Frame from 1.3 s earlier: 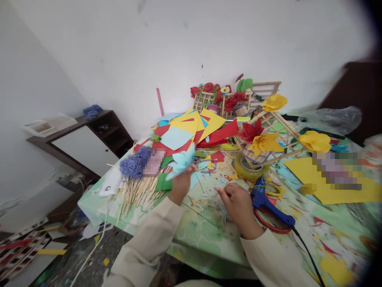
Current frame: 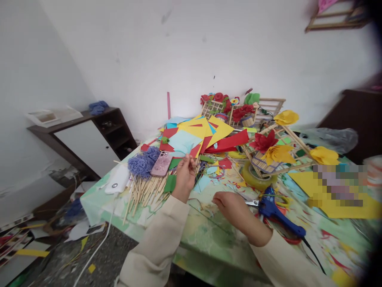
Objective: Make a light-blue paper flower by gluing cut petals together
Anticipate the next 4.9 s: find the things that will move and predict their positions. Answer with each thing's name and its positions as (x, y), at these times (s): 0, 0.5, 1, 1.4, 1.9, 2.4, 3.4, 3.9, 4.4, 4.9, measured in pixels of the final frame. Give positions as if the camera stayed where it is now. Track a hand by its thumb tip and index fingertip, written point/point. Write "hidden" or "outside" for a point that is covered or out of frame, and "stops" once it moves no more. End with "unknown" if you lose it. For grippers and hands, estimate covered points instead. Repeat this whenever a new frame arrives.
light-blue paper flower: (186, 146) (213, 162) (218, 164) (217, 164) (203, 156) (190, 147) (201, 154) (215, 161) stops
left hand: (189, 154)/(191, 158) (216, 170)/(215, 174) (220, 172)/(218, 179) (217, 171)/(218, 178) (206, 163)/(208, 166) (194, 156)/(193, 161) (206, 161)/(206, 164) (219, 171)/(218, 175) (220, 170)/(218, 177) (221, 173)/(219, 178)
right hand: (216, 197)/(216, 204) (217, 172)/(215, 170) (222, 177)/(218, 177) (234, 174)/(231, 179) (239, 170)/(243, 171) (219, 167)/(220, 169) (228, 168)/(229, 169) (225, 168)/(228, 171) (226, 166)/(228, 166) (228, 167)/(230, 169)

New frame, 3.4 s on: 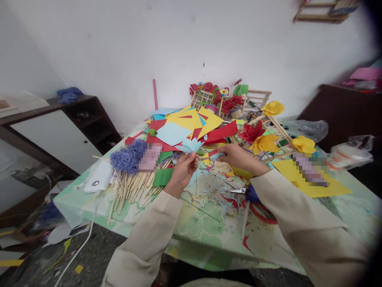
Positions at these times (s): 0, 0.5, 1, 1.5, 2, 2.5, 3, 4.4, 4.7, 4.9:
light-blue paper flower: (190, 146) (205, 152) (207, 152) (207, 153) (206, 153) (207, 154) (200, 152) (217, 174) (218, 179) (217, 179)
left hand: (196, 153)/(196, 155) (208, 162)/(207, 166) (210, 161)/(207, 169) (211, 164)/(209, 169) (212, 164)/(210, 168) (212, 165)/(210, 169) (205, 161)/(205, 163) unknown
right hand: (218, 158)/(219, 160) (215, 159)/(217, 162) (215, 157)/(218, 157) (217, 158)/(220, 159) (220, 157)/(218, 160) (219, 158)/(219, 161) (221, 155)/(223, 154) (235, 168)/(229, 174) (237, 168)/(230, 173) (240, 165)/(230, 173)

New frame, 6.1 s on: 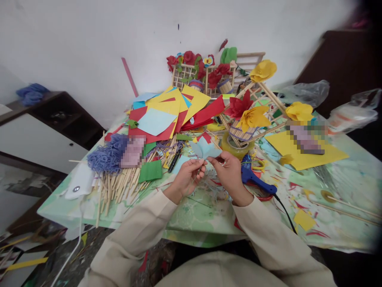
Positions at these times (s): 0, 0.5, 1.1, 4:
right hand: (209, 157)/(211, 163) (213, 156)/(211, 159) (212, 156)/(215, 164) (217, 166)/(213, 168)

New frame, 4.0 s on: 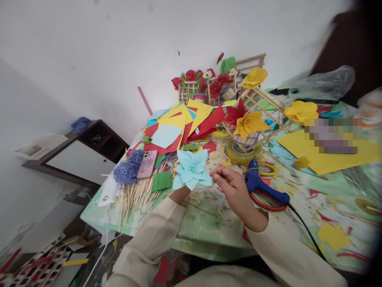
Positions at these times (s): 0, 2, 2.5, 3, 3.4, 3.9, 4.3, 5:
light-blue paper flower: hidden (202, 175) (191, 157) (185, 151) (186, 152) (188, 152) (195, 156) (198, 157)
blue hot glue gun: (259, 184) (259, 184) (259, 184) (259, 184) (252, 182) (258, 184) (216, 197) (212, 188)
right hand: (214, 175)/(211, 177) (215, 176)/(221, 188) (213, 174)/(212, 178) (224, 174)/(226, 180) (260, 190)/(259, 177) (265, 193)/(266, 185) (214, 199)/(219, 192) (209, 191)/(222, 192)

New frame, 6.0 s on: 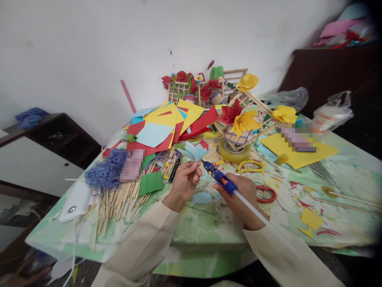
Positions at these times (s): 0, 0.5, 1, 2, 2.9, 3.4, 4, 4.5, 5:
light-blue paper flower: (195, 151) (177, 145) (175, 144) (182, 146) (187, 149) (189, 149) stops
blue hot glue gun: (221, 179) (246, 168) (247, 171) (250, 180) stops
light-blue paper petal: (202, 198) (202, 198) (202, 198) (208, 173) (196, 150) (198, 150) hidden hidden hidden
left hand: (199, 162)/(199, 165) (184, 156)/(185, 156) (182, 155)/(183, 156) (186, 158)/(186, 159) (193, 160)/(192, 164) stops
right hand: (214, 184)/(224, 187) (244, 178)/(254, 173) (229, 179)/(223, 181) (208, 174)/(210, 177) (193, 153)/(194, 154) (197, 152)/(198, 152) (195, 156)/(195, 156) (195, 155)/(197, 155) (196, 155)/(198, 154)

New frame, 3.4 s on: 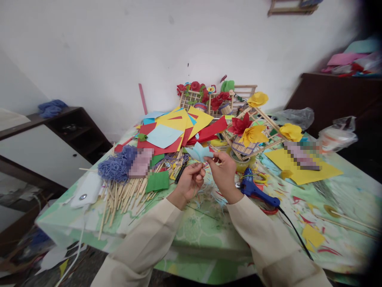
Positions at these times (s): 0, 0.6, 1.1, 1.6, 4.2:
light-blue paper flower: (199, 153) (199, 153) (201, 153) (201, 153) (203, 162)
right hand: (207, 157)/(207, 157) (205, 159)/(205, 160) (205, 159)/(206, 160) (205, 159)/(207, 158) (215, 168)/(214, 174)

